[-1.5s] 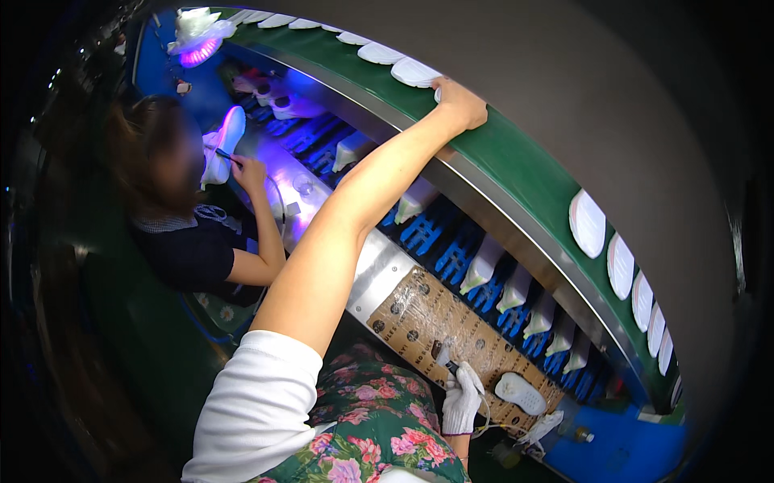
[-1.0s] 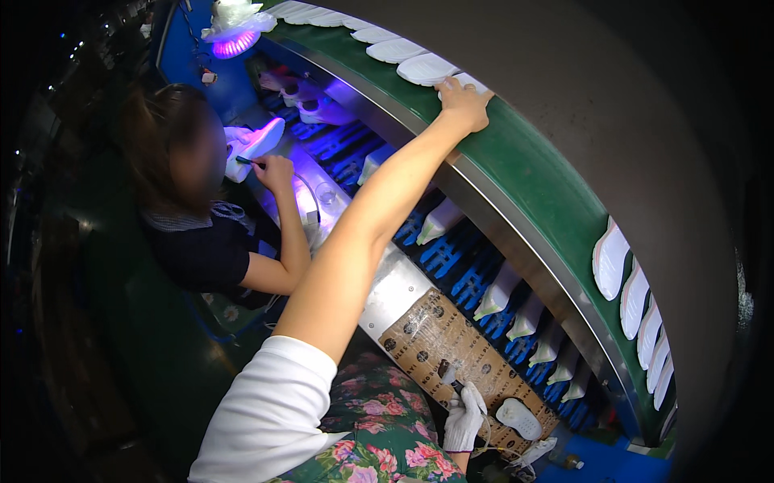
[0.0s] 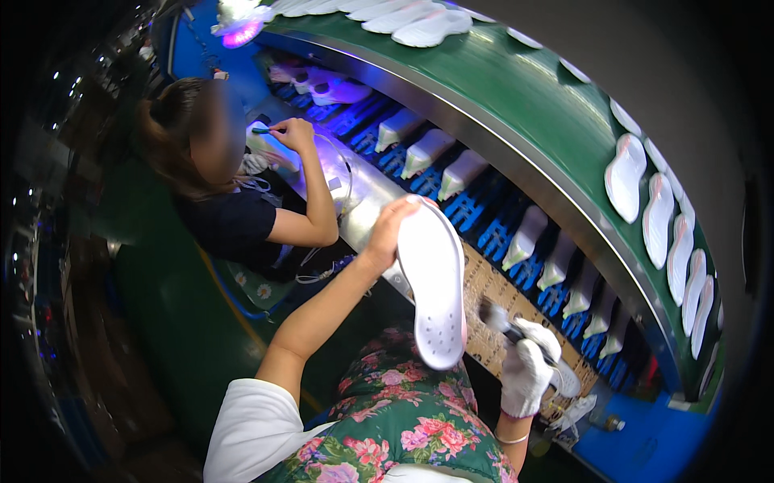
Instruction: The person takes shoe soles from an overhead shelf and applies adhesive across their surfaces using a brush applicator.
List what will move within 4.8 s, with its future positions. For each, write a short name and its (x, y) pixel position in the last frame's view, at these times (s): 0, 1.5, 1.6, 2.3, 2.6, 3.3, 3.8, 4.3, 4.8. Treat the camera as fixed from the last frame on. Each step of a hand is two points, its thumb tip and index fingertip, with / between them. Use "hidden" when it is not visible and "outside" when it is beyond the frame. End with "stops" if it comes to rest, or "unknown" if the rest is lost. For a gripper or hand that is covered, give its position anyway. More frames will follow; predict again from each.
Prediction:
white shoe sole: (433, 280) (484, 319) (482, 318) (471, 273) (471, 258) (470, 253) (500, 281) (495, 313) (483, 310)
black-handled glue brush with tube: (513, 332) (511, 316) (498, 318) (468, 323) (458, 327) (450, 347) (458, 339) (462, 333) (461, 332)
left hand: (415, 202)/(431, 205) (459, 279)/(507, 300) (460, 277)/(504, 297) (435, 238)/(499, 300) (431, 229)/(495, 286) (440, 212)/(501, 254) (491, 232)/(518, 285) (535, 284)/(509, 301) (531, 300)/(501, 299)
right hand: (522, 348)/(527, 332) (502, 342)/(507, 331) (492, 344)/(495, 332) (454, 355)/(460, 341) (449, 355)/(454, 342) (453, 365)/(462, 351) (455, 364)/(460, 351) (460, 354)/(464, 344) (464, 349)/(468, 336)

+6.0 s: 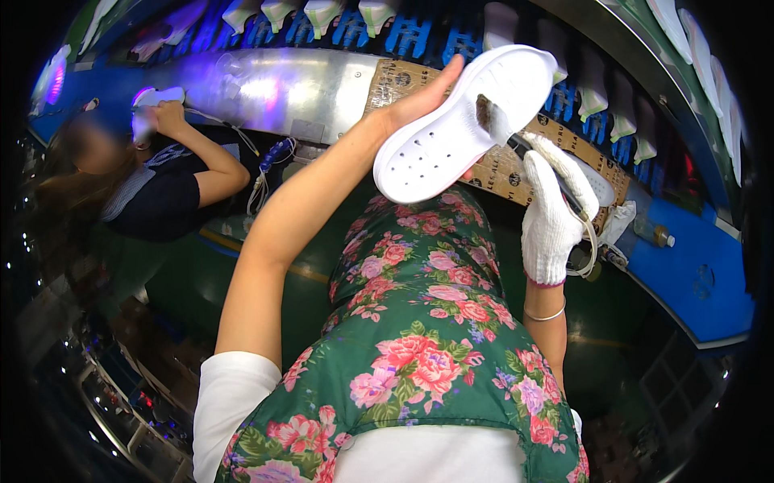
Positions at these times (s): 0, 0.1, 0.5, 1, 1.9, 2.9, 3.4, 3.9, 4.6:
white shoe sole: (466, 123) (471, 127) (455, 127) (466, 133) (475, 151) (476, 152) (475, 154) (459, 130) (449, 97)
black-handled glue brush with tube: (518, 144) (526, 136) (502, 164) (507, 175) (513, 137) (518, 146) (514, 146) (474, 155) (485, 156)
left hand: (457, 54)/(506, 115) (453, 65)/(513, 119) (448, 127)/(462, 122) (390, 129)/(489, 117) (428, 145)/(488, 142) (426, 145)/(483, 143) (417, 150)/(482, 144) (404, 126)/(491, 132) (384, 91)/(494, 99)
right hand: (529, 163)/(536, 142) (535, 153)/(545, 134) (490, 167)/(492, 151) (513, 205)/(526, 185) (513, 171)/(529, 151) (515, 181)/(528, 164) (510, 181)/(524, 163) (482, 190)/(493, 167) (492, 191)/(501, 175)

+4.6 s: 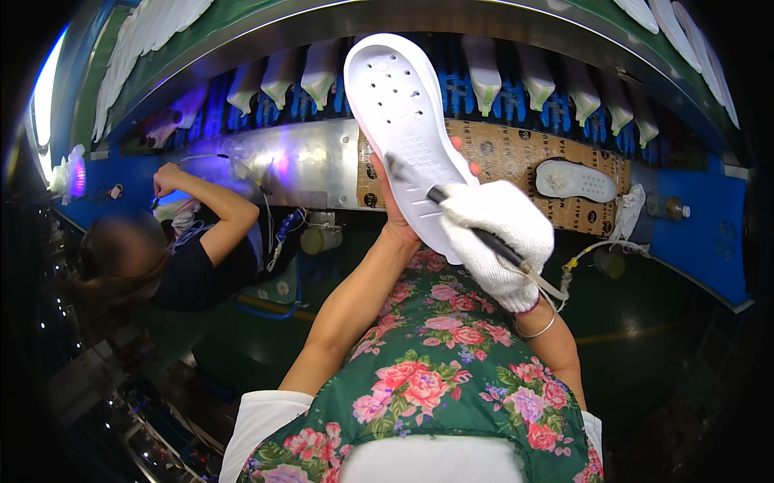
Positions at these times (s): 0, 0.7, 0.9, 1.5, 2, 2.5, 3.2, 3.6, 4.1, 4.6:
white shoe sole: (409, 147) (396, 129) (398, 125) (427, 123) (437, 128) (413, 119) (322, 160) outside outside outside
black-handled glue brush with tube: (438, 194) (428, 210) (404, 248) (405, 229) (392, 257) (403, 253) (487, 175) (453, 192) (442, 199) (447, 198)
left hand: (357, 155)/(453, 135) (342, 147)/(428, 110) (333, 136)/(432, 108) (345, 108)/(459, 118) (356, 110)/(454, 112) (356, 110)/(434, 102) (245, 206)/(359, 134) outside outside (214, 31)/(207, 27)
right hand: (454, 222)/(453, 207) (445, 229)/(441, 212) (426, 268)/(416, 255) (419, 259)/(403, 245) (411, 279)/(402, 268) (424, 254)/(416, 235) (505, 188)/(506, 167) (466, 198)/(465, 182) (453, 201)/(453, 186) (458, 202)/(458, 188)

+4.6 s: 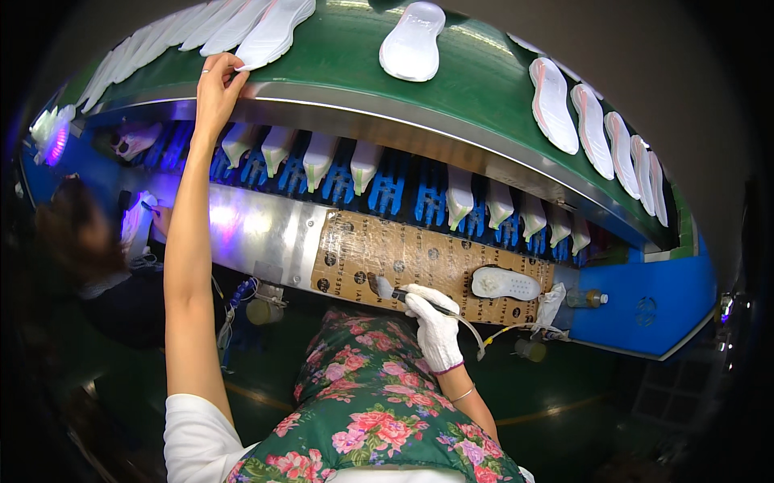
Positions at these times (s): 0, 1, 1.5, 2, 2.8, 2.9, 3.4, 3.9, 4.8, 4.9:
white shoe sole: (276, 33) (354, 328) (377, 295) (374, 290) (339, 247) (330, 242) (322, 230) (331, 227) (380, 261) (383, 265)
black-handled glue brush with tube: (400, 295) (377, 298) (396, 256) (400, 259) (349, 295) (338, 317) (347, 300) (335, 328) (343, 320) (344, 312)
left hand: (242, 74)/(238, 66) (308, 288)/(372, 290) (324, 268)/(386, 253) (319, 268)/(379, 251) (277, 237)/(372, 253) (273, 235)/(367, 255) (261, 218)/(350, 226) (270, 199)/(356, 202) (387, 215)/(400, 239) (400, 220)/(399, 243)
right hand: (410, 299)/(411, 287) (388, 314)/(391, 296) (405, 281)/(406, 270) (407, 283)/(408, 270) (359, 318)/(349, 311) (359, 326)/(349, 316) (354, 325)/(346, 318) (351, 342)/(340, 331) (359, 338)/(353, 325) (356, 335)/(347, 323)

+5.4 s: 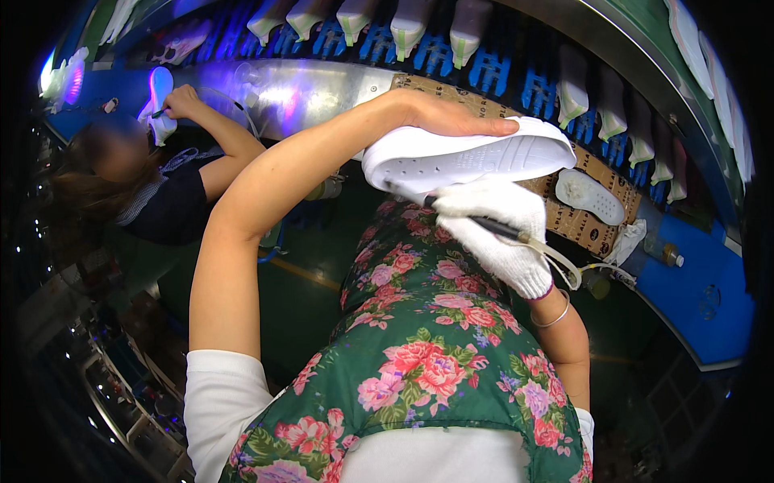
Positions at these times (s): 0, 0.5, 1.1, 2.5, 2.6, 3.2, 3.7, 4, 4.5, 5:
white shoe sole: (468, 157) (470, 143) (460, 129) (492, 146) (494, 147) (491, 129) (498, 118) (490, 107) (483, 96) (493, 93)
black-handled glue brush with tube: (432, 202) (432, 205) (518, 154) (511, 111) (504, 115) (517, 123) (483, 139) (480, 146) (495, 167) (456, 217)
left hand: (523, 133)/(486, 134) (528, 115)/(498, 120) (439, 63)/(504, 116) (432, 144)/(501, 136) (436, 144)/(502, 139) (436, 127)/(506, 133) (433, 112)/(509, 116) (425, 105)/(514, 114) (408, 90)/(518, 107) (402, 86)/(509, 95)
right hand: (448, 219)/(444, 205) (448, 229)/(444, 215) (531, 169)/(538, 149) (499, 170)/(506, 139) (497, 173)/(504, 140) (512, 160)/(525, 136) (498, 167)/(507, 148) (493, 184)/(501, 165) (482, 212)/(483, 196) (472, 236)/(474, 225)

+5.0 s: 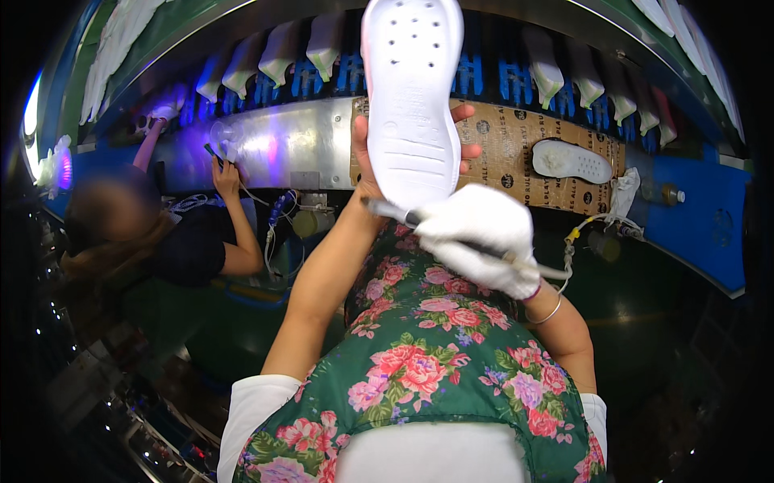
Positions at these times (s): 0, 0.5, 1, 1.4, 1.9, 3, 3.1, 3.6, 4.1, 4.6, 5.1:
white shoe sole: (411, 99) (439, 103) (477, 106) (432, 86) (419, 148) outside stops
white shoe sole: hidden hidden hidden hidden outside outside outside (192, 8) (327, 198) (380, 185) (416, 177)
black-handled glue brush with tube: (415, 219) (427, 202) (407, 232) (411, 210) (466, 95) (441, 176) (442, 174) (454, 160) (391, 186) (395, 167) (394, 139)
left hand: (343, 114)/(447, 91) (349, 92)/(465, 100) (381, 82)/(480, 97) (355, 81)/(450, 82) (376, 134)/(438, 129) outside outside (183, 70)/(166, 63) (264, 139)/(289, 120) (321, 166)/(414, 164) (357, 153)/(423, 129)
right hand: (436, 232)/(431, 222) (440, 231)/(433, 215) (424, 262)/(410, 249) (426, 230)/(423, 214) (473, 126)/(468, 111) (456, 182)/(456, 167) (455, 181)/(456, 167) (470, 164)/(470, 148) (414, 204)/(411, 181) (412, 185)/(413, 163) (417, 167)/(404, 154)

